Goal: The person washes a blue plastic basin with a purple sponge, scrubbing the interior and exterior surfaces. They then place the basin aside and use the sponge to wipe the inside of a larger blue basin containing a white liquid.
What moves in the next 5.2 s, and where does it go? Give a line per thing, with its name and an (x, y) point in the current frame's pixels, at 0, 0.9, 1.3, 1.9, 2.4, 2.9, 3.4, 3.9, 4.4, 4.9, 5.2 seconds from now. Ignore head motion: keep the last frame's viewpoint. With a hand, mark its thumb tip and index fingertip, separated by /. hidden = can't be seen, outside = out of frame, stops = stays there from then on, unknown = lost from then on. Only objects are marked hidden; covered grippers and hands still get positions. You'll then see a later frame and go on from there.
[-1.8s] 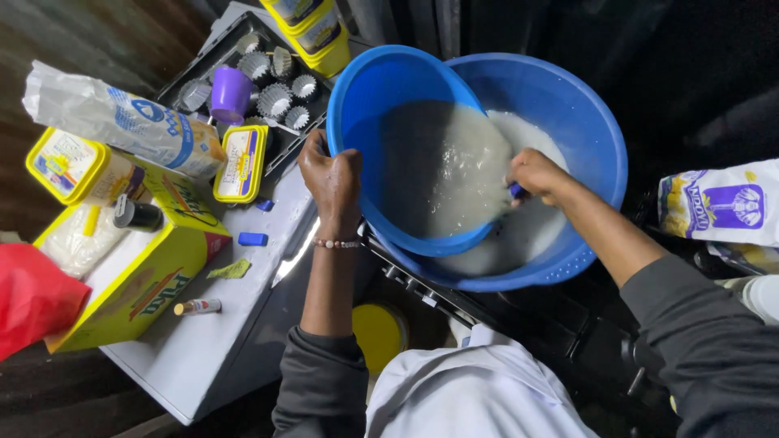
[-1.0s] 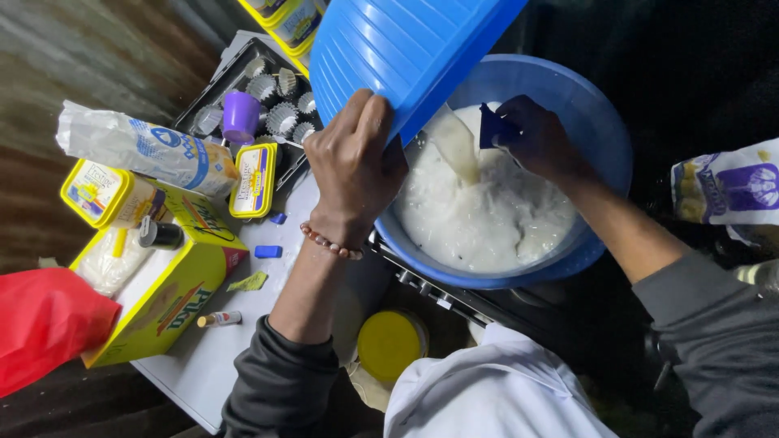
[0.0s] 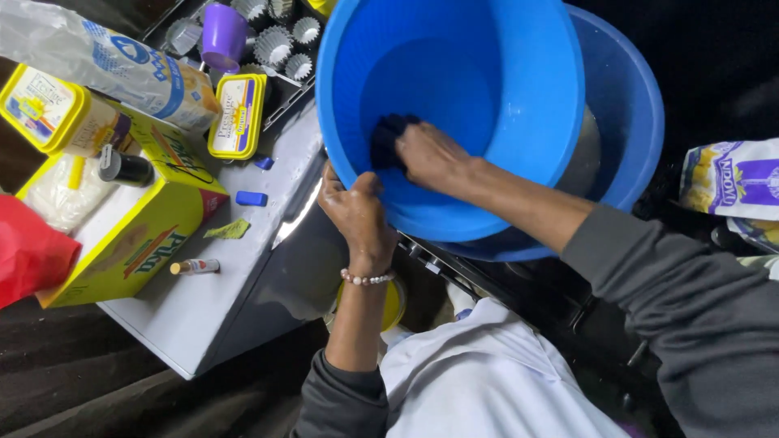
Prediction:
bright blue ribbed plastic basin: (448, 103) (466, 128) (405, 124) (394, 101) (393, 68) (419, 64) (424, 45) (430, 43) (418, 47) (474, 64) (506, 71)
purple sponge: (389, 140) (363, 149) (467, 114) (456, 154) (445, 150) (458, 144) (444, 140) (438, 139) (441, 134) (469, 133) (427, 110)
left hand: (383, 189)/(361, 182) (384, 213)/(364, 199) (350, 197)/(332, 183) (331, 162)/(312, 148) (336, 97)/(296, 76) (337, 88)/(316, 94) (405, 127)/(381, 121) (407, 109)/(371, 84) (386, 106)/(349, 91) (370, 120)/(355, 118) (429, 159)/(395, 79)
right hand: (406, 164)/(412, 162) (377, 144)/(359, 147) (471, 124)/(474, 123) (494, 214)/(460, 157) (480, 169)/(448, 155) (487, 188)/(485, 182) (429, 173)/(436, 161) (453, 162)/(432, 142) (465, 157)/(453, 149) (436, 173)/(443, 132) (403, 139)/(391, 97)

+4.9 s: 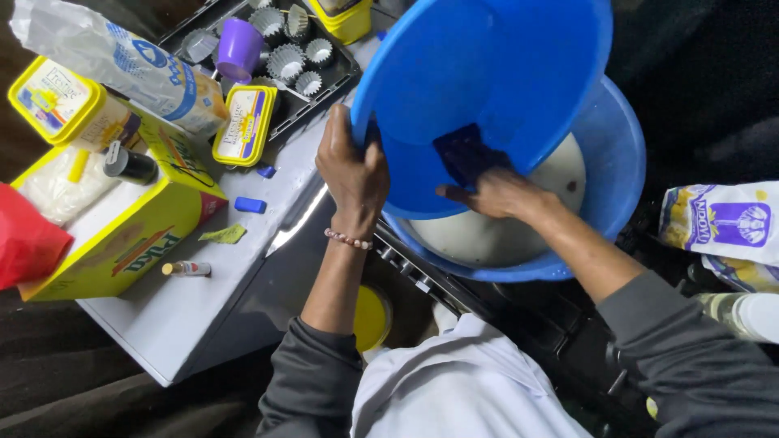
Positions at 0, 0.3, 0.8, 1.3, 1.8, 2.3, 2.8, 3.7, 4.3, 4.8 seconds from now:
bright blue ribbed plastic basin: (477, 91) (507, 99) (483, 89) (477, 98) (476, 93) (480, 80) (501, 57) (481, 95) (439, 151) (405, 152)
purple sponge: (467, 155) (430, 130) (453, 92) (405, 112) (473, 69) (422, 174) (524, 138) (521, 165) (540, 169) (518, 155)
left hand: (376, 135)/(363, 132) (433, 173)/(404, 98) (396, 176)/(405, 148) (397, 185)/(403, 153) (387, 164)/(386, 114) (387, 150)/(361, 95) (401, 143)/(416, 102) (398, 157)/(417, 108) (356, 106)/(349, 82) (308, 149)/(304, 122)
right hand: (434, 190)/(442, 152) (405, 156)/(396, 116) (444, 102)/(452, 77) (391, 139)/(372, 111) (466, 80)/(465, 51) (413, 179)/(401, 159) (570, 105)/(527, 105) (507, 159)/(510, 147) (548, 136)/(536, 167) (498, 158)/(517, 140)

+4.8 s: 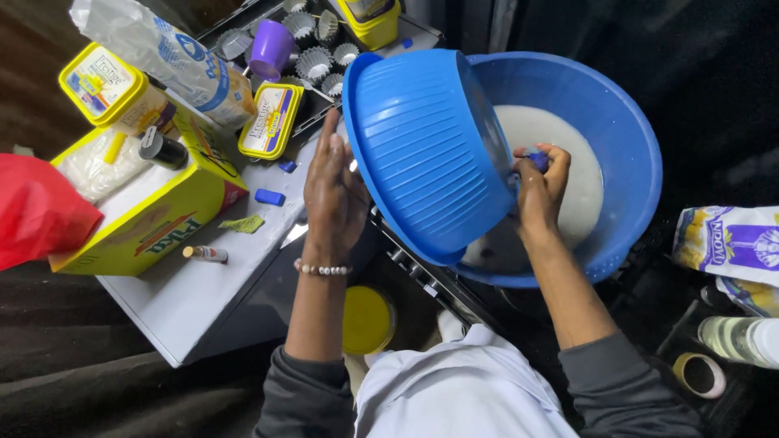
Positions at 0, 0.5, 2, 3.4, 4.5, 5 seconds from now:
bright blue ribbed plastic basin: (424, 152) (450, 149) (496, 139) (465, 125) (455, 112) (476, 124)
purple sponge: (534, 162) (556, 99) (537, 67) (515, 50) (443, 113) (500, 41)
left hand: (333, 142)/(330, 117) (414, 136)/(433, 116) (471, 155)/(450, 188) (410, 157)/(410, 137) (388, 124)/(403, 133) (424, 174)/(413, 197)
right hand: (514, 163)/(534, 147) (542, 98)/(540, 68) (550, 84)/(555, 32) (531, 73)/(518, 36) (447, 125)/(444, 77) (514, 53)/(517, 16)

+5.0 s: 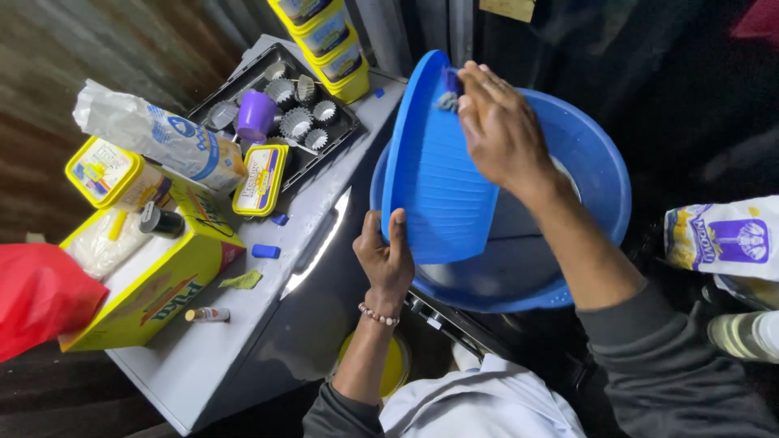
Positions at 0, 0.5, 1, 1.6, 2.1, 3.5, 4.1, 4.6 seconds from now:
bright blue ribbed plastic basin: (441, 164) (447, 162) (450, 201) (436, 165) (424, 160) (407, 142) (399, 134) (420, 140)
purple sponge: (449, 90) (451, 85) (397, 203) (416, 162) (419, 150) (447, 132) (407, 114) (449, 90)
left hand: (399, 216)/(394, 237) (448, 242)/(422, 235) (364, 169)/(371, 161) (407, 198)/(398, 163) (430, 240)/(422, 170) (385, 141)/(417, 116) (438, 218)/(429, 164) (453, 225)/(450, 215)
right hand: (463, 100)/(462, 67) (422, 129)/(443, 100) (414, 240)/(382, 214) (420, 199)/(399, 166) (436, 163)/(422, 121) (439, 174)/(445, 112) (409, 167)/(397, 101) (413, 134)/(466, 64)

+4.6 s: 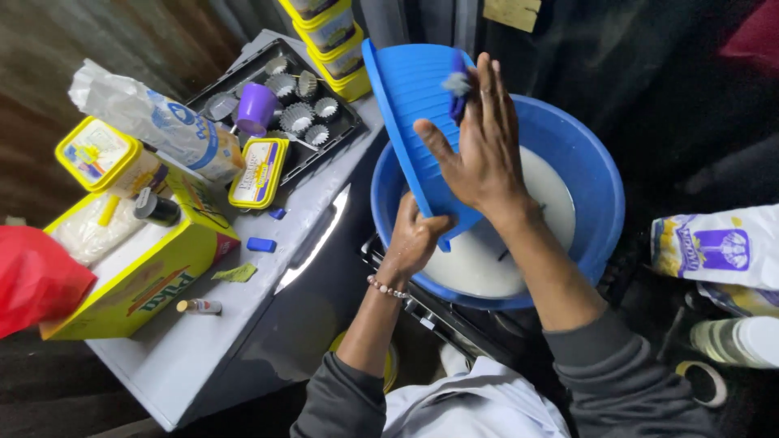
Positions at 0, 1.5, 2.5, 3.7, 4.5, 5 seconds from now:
bright blue ribbed plastic basin: (426, 136) (430, 118) (445, 145) (405, 198) (422, 148) (465, 136)
purple sponge: (458, 88) (422, 149) (410, 92) (461, 173) (531, 205) (562, 212)
left hand: (454, 221)/(452, 211) (394, 144)/(438, 131) (428, 218)/(418, 219) (335, 207)/(352, 201) (330, 176)/(351, 165) (356, 184)/(382, 175)
right hand: (421, 128)/(475, 64) (418, 191)/(406, 159) (418, 117)/(409, 72) (481, 183)/(465, 178) (540, 181)/(532, 196) (545, 226)/(562, 189)

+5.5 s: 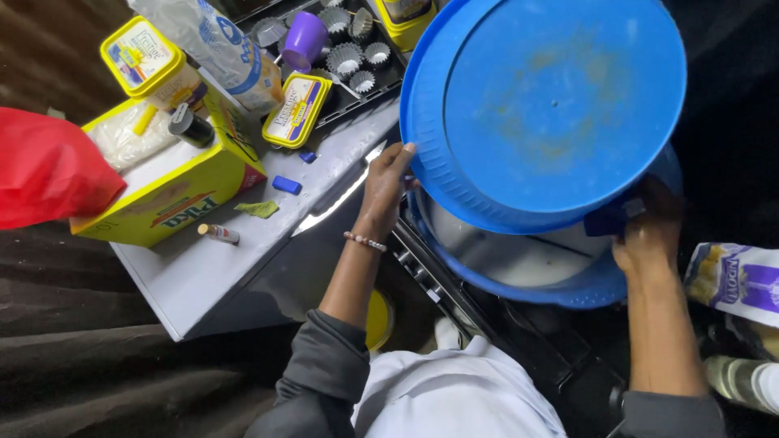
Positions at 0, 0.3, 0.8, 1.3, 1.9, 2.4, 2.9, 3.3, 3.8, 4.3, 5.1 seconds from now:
bright blue ribbed plastic basin: (543, 103) (559, 113) (530, 225) (515, 183) (512, 181) (515, 171) (493, 165) (507, 157) (483, 130) (508, 111) (513, 114)
purple sponge: (612, 215) (628, 197) (661, 157) (708, 100) (515, 145) (438, 170) (507, 200) (427, 212) (562, 114) (438, 215) (468, 200)
left hand: (410, 142)/(424, 152) (391, 129)/(401, 133) (427, 158)/(424, 134) (421, 172)/(412, 135) (431, 214)/(412, 157) (421, 215)/(408, 146) (408, 207)/(398, 138) (410, 205)/(403, 138) (402, 158)/(392, 92) (422, 155)/(414, 84) (421, 154)/(406, 84)
right hand: (634, 175)/(631, 153) (609, 221)/(646, 165) (647, 164)/(650, 146) (721, 104)/(744, 81) (516, 153)/(520, 144) (447, 212)/(451, 203) (502, 236)/(507, 227) (420, 239)/(416, 219) (568, 120)/(568, 110) (440, 222)/(430, 197) (504, 172)/(506, 149)

